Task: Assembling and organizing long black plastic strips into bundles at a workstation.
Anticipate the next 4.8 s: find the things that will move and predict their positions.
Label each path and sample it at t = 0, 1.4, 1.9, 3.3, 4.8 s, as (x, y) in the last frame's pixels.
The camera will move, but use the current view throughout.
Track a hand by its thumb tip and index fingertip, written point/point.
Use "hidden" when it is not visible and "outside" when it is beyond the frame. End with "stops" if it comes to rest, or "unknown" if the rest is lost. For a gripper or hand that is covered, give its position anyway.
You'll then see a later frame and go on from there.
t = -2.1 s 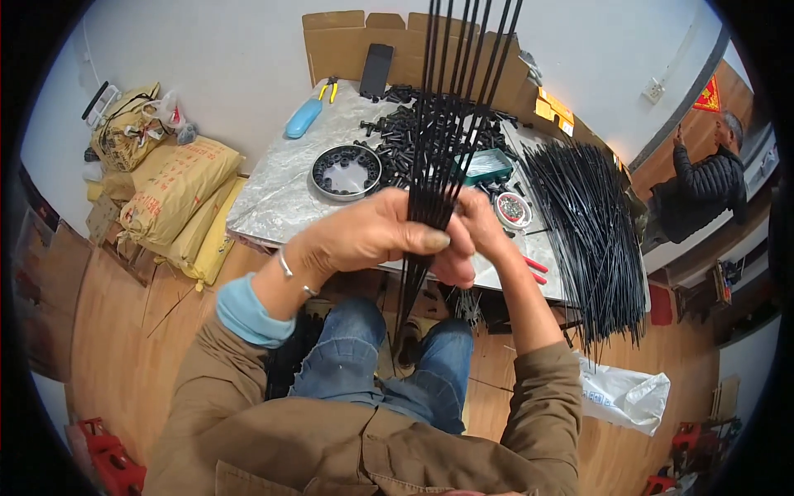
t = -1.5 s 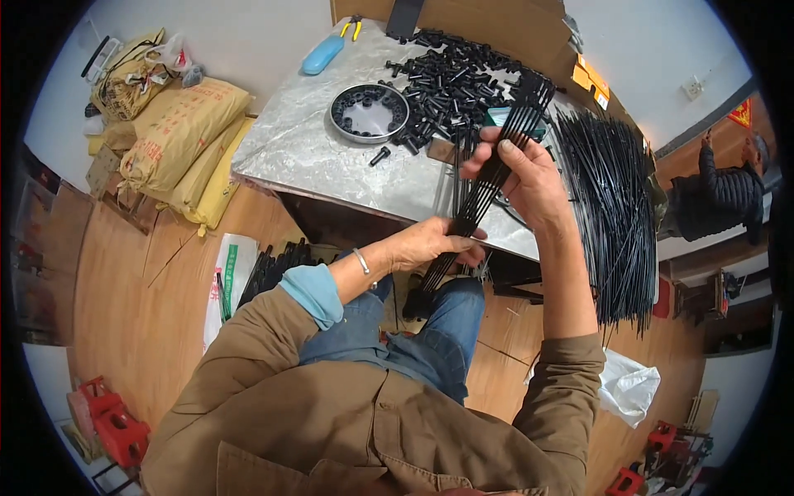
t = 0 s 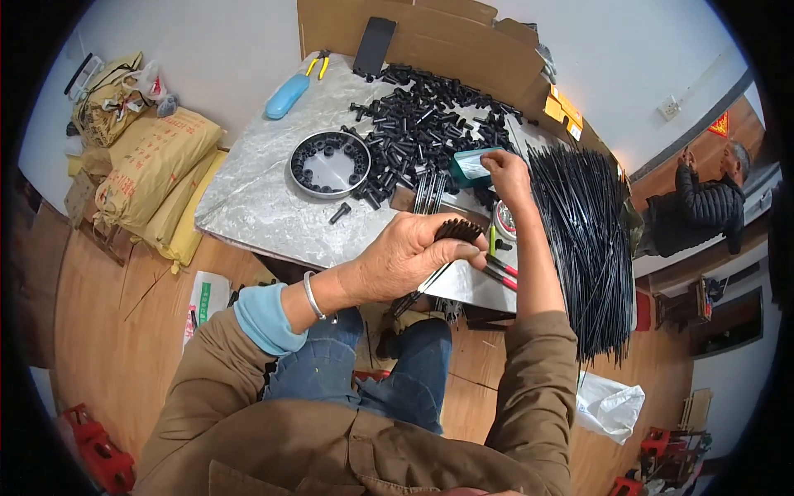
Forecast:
bundle of long black ribs: (437, 263) (425, 276) stops
thin metal wire: hidden (486, 231) (480, 220) (489, 232) (470, 217)
right hand: (481, 165)/(482, 161) (498, 233)/(500, 223) (491, 228)/(494, 223) (501, 237)/(507, 233) (484, 228)/(489, 222)

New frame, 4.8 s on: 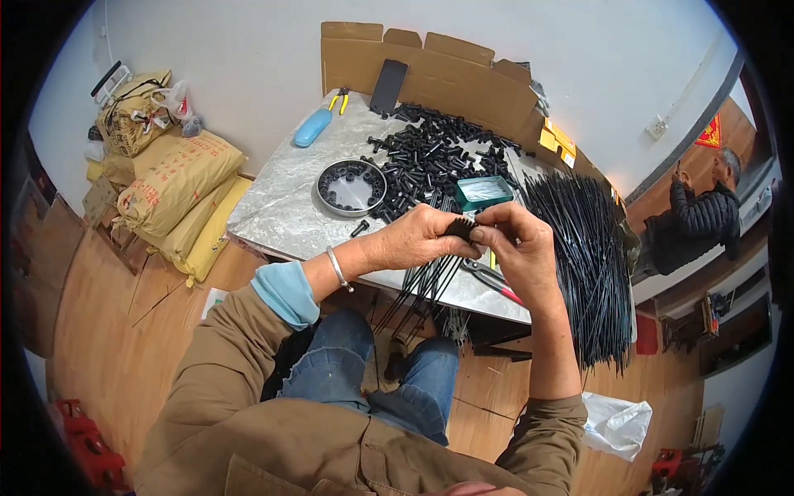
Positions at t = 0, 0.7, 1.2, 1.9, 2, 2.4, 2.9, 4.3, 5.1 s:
bundle of long black ribs: (432, 270) (430, 268) (432, 270) (434, 273) (430, 276) (430, 282) (430, 297) (433, 304) (434, 303)
thin metal wire: (470, 222) (467, 222) (468, 220) (459, 210) (455, 208) (464, 219) (492, 231) (509, 263) (522, 267)
left hand: (468, 248)/(477, 247) (463, 262)/(464, 243) (466, 262)/(464, 253) (444, 301)/(449, 265) (434, 305)/(442, 261) (438, 301)/(443, 246) (428, 324)/(433, 268) (427, 334)/(435, 274) (427, 333)/(435, 273)
right hand: (481, 231)/(485, 225) (471, 234)/(484, 226) (465, 234)/(481, 217) (456, 219)/(464, 215) (455, 215)/(462, 212) (468, 215)/(473, 211) (489, 218)/(485, 208) (443, 214)/(441, 209) (485, 178)/(484, 176)

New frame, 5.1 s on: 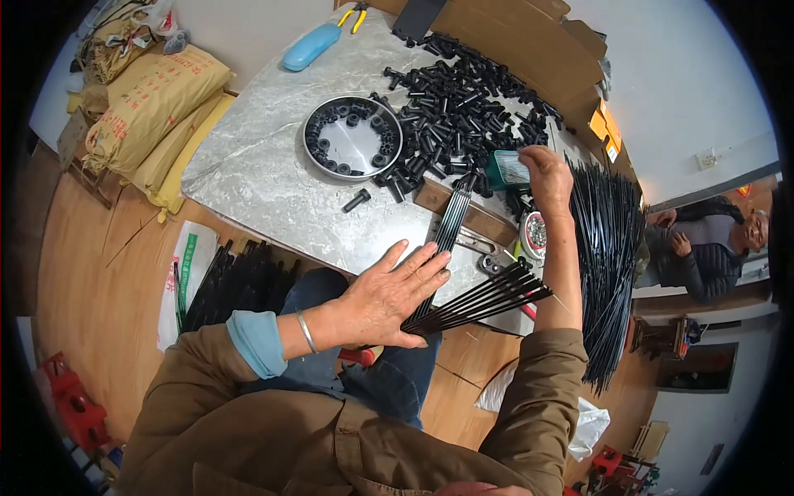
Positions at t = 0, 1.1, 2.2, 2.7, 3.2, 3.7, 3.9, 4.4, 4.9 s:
thin metal wire: (551, 293) (566, 286) hidden (564, 294) (570, 302) (562, 298) (559, 296) (552, 292) (552, 300)
right hand: (525, 156)/(524, 152) (485, 209)/(483, 201) (484, 201)/(485, 196) (487, 202)/(487, 198) (491, 203)/(489, 199) (482, 199)/(483, 194) (488, 198)/(489, 186) (518, 169)/(517, 164) (516, 168)/(518, 165)

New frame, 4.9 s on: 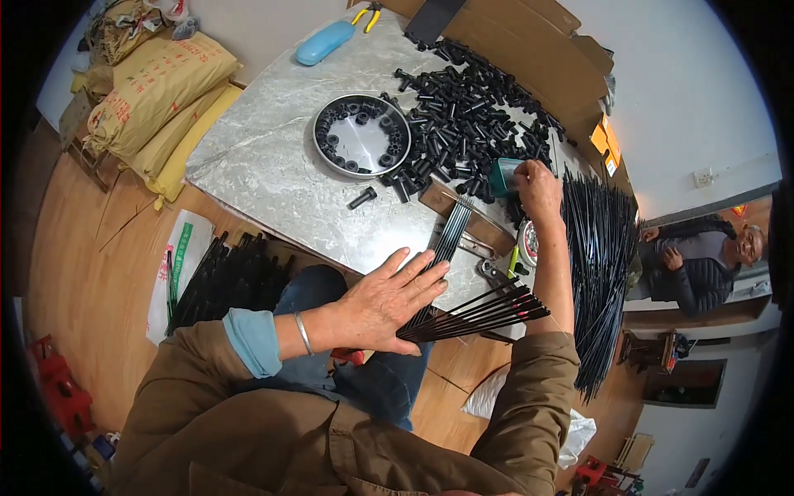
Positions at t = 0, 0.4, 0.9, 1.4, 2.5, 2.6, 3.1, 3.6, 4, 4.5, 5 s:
thin metal wire: (550, 305) (549, 311) hidden hidden hidden hidden hidden hidden hidden hidden (526, 313)
thin metal wire: hidden (524, 177) (470, 208) (467, 207) (467, 205) (465, 204) (465, 204) (465, 204) (465, 205) (462, 202) (455, 200)
right hand: (519, 176)/(522, 173) (532, 173)/(535, 171) (504, 222)/(500, 216) (500, 219)/(494, 212) (495, 212)/(490, 207) (493, 213)/(489, 207) (493, 212)/(489, 205) (492, 211)/(489, 204) (491, 212)/(489, 206) (486, 209)/(484, 200) (482, 203)/(481, 198)

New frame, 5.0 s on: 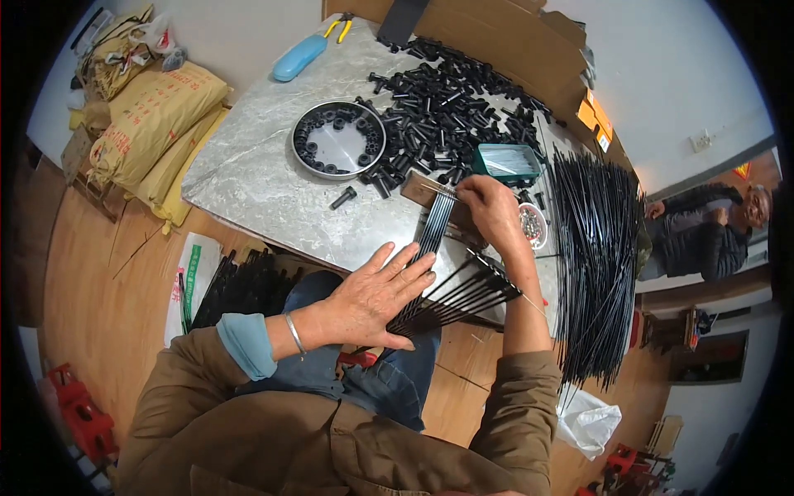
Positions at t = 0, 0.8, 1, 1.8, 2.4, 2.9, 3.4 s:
bundle of long black ribs: (414, 312) (349, 154) (355, 248) (391, 273) (345, 390) (470, 298) (377, 311)
left hand: (412, 346)/(431, 276) (461, 291)/(505, 261) (488, 183)/(497, 142) (437, 248)/(427, 245) (343, 403)/(329, 399) (481, 319)/(466, 327) (397, 339)/(394, 343)
right hand: (471, 192)/(471, 187) (438, 301)/(421, 269) (351, 370)/(346, 334) (377, 382)/(369, 377) (360, 405)/(357, 401) (400, 416)/(397, 383) (341, 371)/(351, 374)

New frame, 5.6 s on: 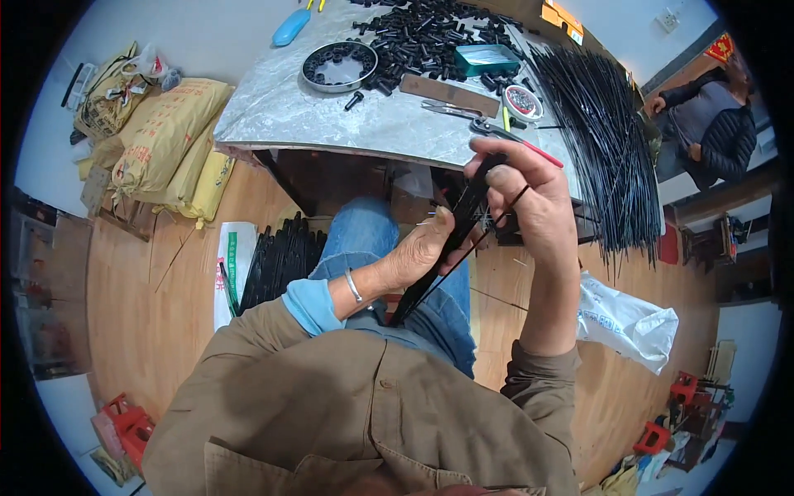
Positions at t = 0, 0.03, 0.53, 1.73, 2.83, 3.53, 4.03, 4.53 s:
bundle of long black ribs: (452, 236) (451, 236) (416, 283) (418, 282) (423, 245) (425, 250) (422, 255) hidden
thin metal wire: hidden hidden (435, 209) (447, 221) (447, 199) (448, 204) (447, 203) hidden
left hand: (446, 211)/(479, 248) (444, 207)/(480, 249) (447, 219)/(459, 213) (439, 232)/(449, 227) (421, 3)/(413, 5) (417, 56)/(425, 49) (417, 48)/(418, 42) (427, 50)/(419, 41)
right hand: (492, 164)/(482, 145) (485, 169)/(474, 151) (525, 192)/(505, 186) (454, 259)/(440, 238) (427, 214)/(414, 210) (427, 216)/(414, 214) (428, 216)/(412, 216) unknown

